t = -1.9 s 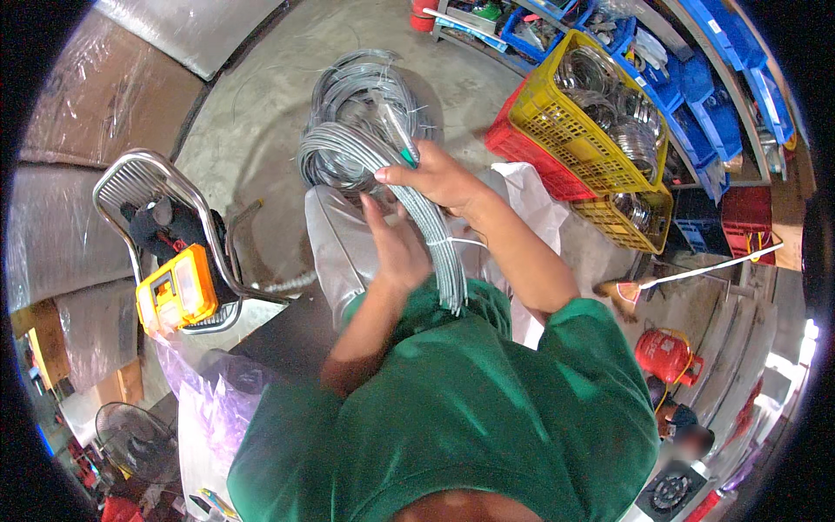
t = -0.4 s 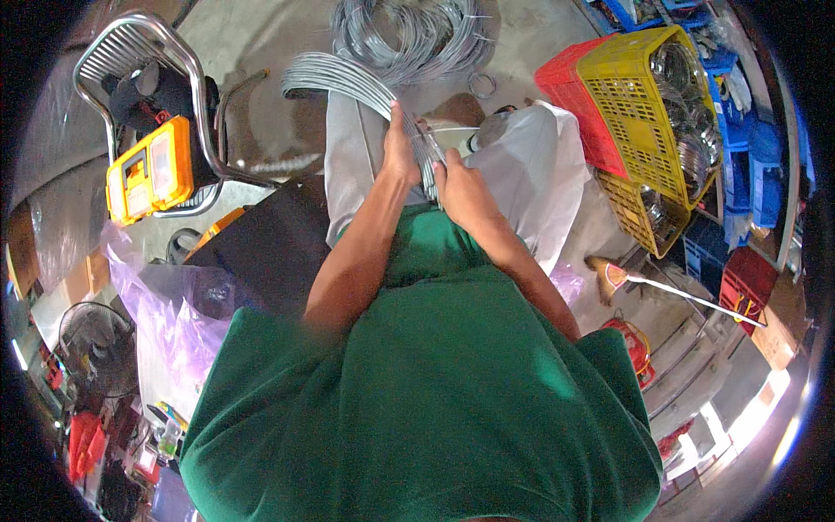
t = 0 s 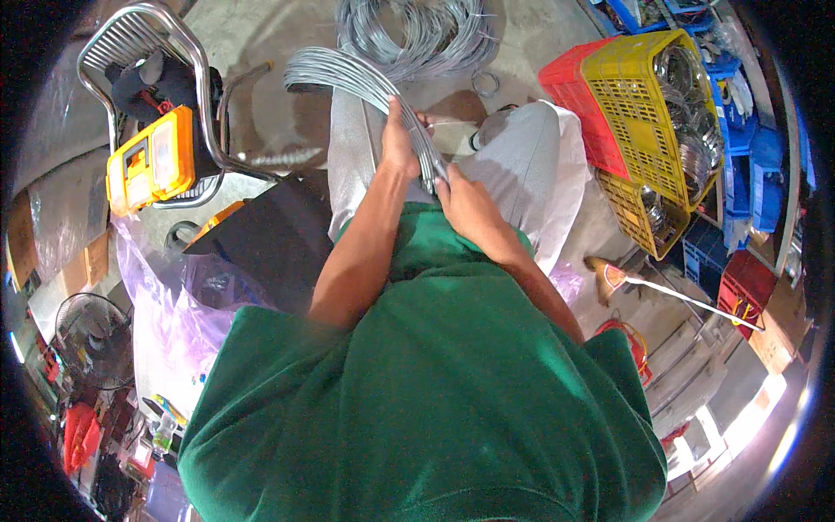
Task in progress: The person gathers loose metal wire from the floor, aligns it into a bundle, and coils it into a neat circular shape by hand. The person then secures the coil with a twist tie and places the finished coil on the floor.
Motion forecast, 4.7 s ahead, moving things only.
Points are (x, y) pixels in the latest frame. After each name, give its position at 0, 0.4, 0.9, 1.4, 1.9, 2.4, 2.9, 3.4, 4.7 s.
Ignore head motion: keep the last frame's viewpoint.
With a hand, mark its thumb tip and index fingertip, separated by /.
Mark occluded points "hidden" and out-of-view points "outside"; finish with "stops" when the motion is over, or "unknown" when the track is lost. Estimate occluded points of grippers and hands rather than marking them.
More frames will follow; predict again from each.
long bundle of steel wires: (369, 81) (354, 77) (300, 101) (348, 93) (375, 56) (349, 16) (383, 26) outside (341, 91)
green-handled wire cutters: (438, 170) (494, 153) (230, 254) hidden hidden hidden hidden hidden hidden
left hand: (389, 97)/(415, 112) (372, 86)/(402, 99) (413, 70)/(441, 80) (399, 101)/(402, 108) (473, 109)/(482, 111) (428, 51)/(445, 59) (456, 74)/(461, 86) (480, 120)/(489, 98) (233, 483)/(137, 398)
right hand: (438, 177)/(450, 174) (499, 167)/(510, 165) (287, 283)/(236, 265) (258, 415)/(240, 411) (469, 139)/(465, 146) (492, 113)/(491, 128) (460, 108)/(444, 123) (509, 46)/(450, 45) (423, 12)/outside

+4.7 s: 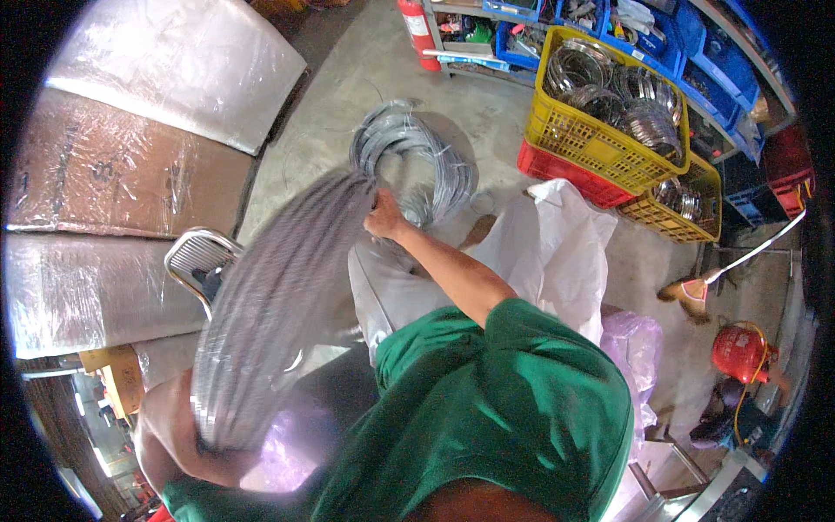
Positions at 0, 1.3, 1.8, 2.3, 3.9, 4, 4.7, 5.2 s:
long bundle of steel wires: (280, 287) (330, 6) (507, 22) (608, 57) (419, 307) stops
pair of steel wire strands: hidden hidden hidden hidden (434, 249) (426, 202) (241, 121) (306, 187)
left hand: (248, 444)/(219, 389) (300, 191)/(308, 164) (332, 191)/(333, 164) (327, 173)/(334, 145) (391, 257)/(388, 246) (373, 234)/(371, 224) (240, 163)/(261, 183) (258, 123)/(264, 128)

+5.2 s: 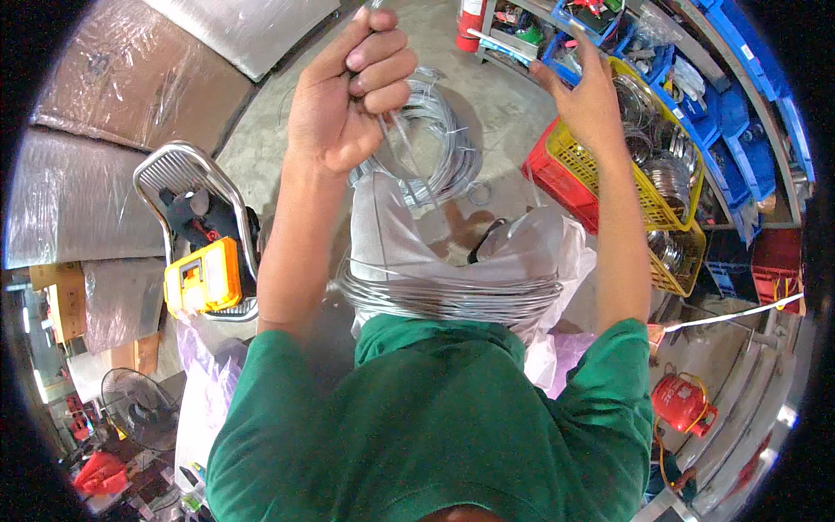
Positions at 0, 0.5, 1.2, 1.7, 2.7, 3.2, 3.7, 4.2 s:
pair of steel wire strands: (389, 117) (428, 146) (443, 196) (428, 184) (399, 139) (411, 160) (453, 183) (362, 117)
left hand: (356, 17)/(372, 23) (399, 38)/(422, 42) (435, 200)/(447, 215) (422, 197)/(435, 208) (307, 71)/(334, 91) (431, 158)/(421, 169) (424, 188)/(427, 231) (242, 144)/(288, 201)
right hand: (546, 49)/(568, 44) (423, 165)/(417, 175) (444, 198)/(440, 205) (451, 199)/(447, 173) (431, 175)/(426, 176) (479, 220)/(483, 209) (490, 166)/(499, 142) (434, 188)/(422, 193)

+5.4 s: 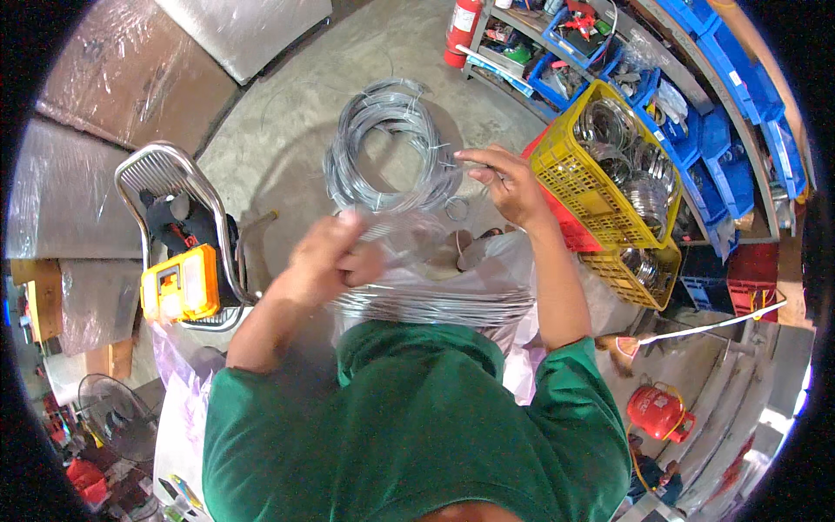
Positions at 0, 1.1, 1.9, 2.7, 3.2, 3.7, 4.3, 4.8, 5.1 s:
pair of steel wire strands: (404, 228) (410, 169) (437, 197) (228, 129) (412, 156) (415, 199) (433, 200) (437, 209) (285, 136)
left hand: (342, 207)/(338, 263) (343, 170)/(348, 217) (392, 188)/(398, 232) (180, 136)/(196, 165) (346, 156)/(361, 200) (359, 171)/(362, 218) (386, 169)/(392, 211) (386, 185)/(392, 222) (233, 146)/(250, 164)
right hand: (469, 171)/(461, 156) (533, 180)/(514, 196) (433, 218)/(429, 208) (565, 242)/(564, 239) (477, 174)/(459, 181) (474, 178)/(461, 192) (442, 207)/(414, 210) (435, 218)/(422, 226) (536, 239)/(531, 242)

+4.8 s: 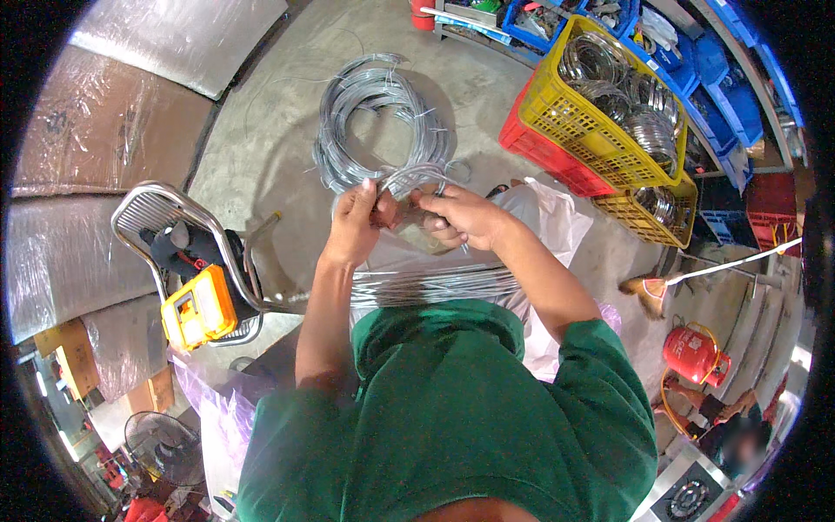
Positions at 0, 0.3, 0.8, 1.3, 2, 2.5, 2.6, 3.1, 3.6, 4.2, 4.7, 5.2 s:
pair of steel wire strands: (417, 185) (242, 151) (370, 130) (365, 147) (349, 156) (379, 165) (383, 168) (301, 79) (230, 28) (353, 47) (347, 92) (306, 104)
left hand: (356, 173)/(371, 209) (199, 174)/(219, 187) (290, 143)/(327, 164) (312, 163)/(353, 143) (322, 163)/(348, 178) (379, 187)/(381, 171) (362, 179)/(372, 169) (262, 87)/(269, 87) (164, 51)/(174, 66) (284, 26)/(311, 62) (291, 80)/(305, 80) (271, 97)/(283, 102)
right hand: (419, 194)/(409, 205) (535, 196)/(531, 199) (453, 183)/(440, 195) (409, 164)/(393, 167) (387, 213)/(366, 219) (393, 215)/(382, 218) (387, 216)/(381, 222) (421, 319)/(420, 307) (432, 347)/(424, 333) (491, 142)/(483, 89) (453, 171)/(426, 194) (585, 288)/(534, 306)

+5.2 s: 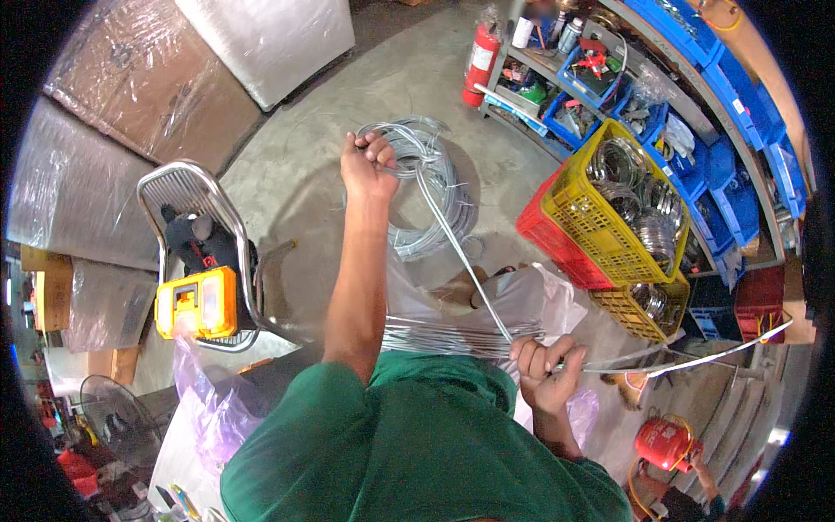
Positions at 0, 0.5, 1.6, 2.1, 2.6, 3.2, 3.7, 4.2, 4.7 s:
pair of steel wire strands: (398, 154) (502, 243) (443, 226) (434, 195) (410, 165) (456, 177) (440, 193) (456, 212) (450, 234)
left hand: (350, 132)/(363, 141) (484, 231)/(488, 240) (399, 196)/(409, 210) (405, 175)/(425, 186) (350, 154)/(368, 169) (394, 158)/(408, 188) (421, 161)/(425, 193) (422, 172)/(414, 211) (397, 189)/(392, 228)
right hand: (590, 350)/(546, 362) (592, 220)/(527, 228) (716, 165)/(680, 121) (607, 279)/(559, 305) (543, 295)/(520, 290) (454, 258)/(428, 249) (473, 267)/(480, 251) (559, 193)/(555, 166) (560, 186)/(548, 165)

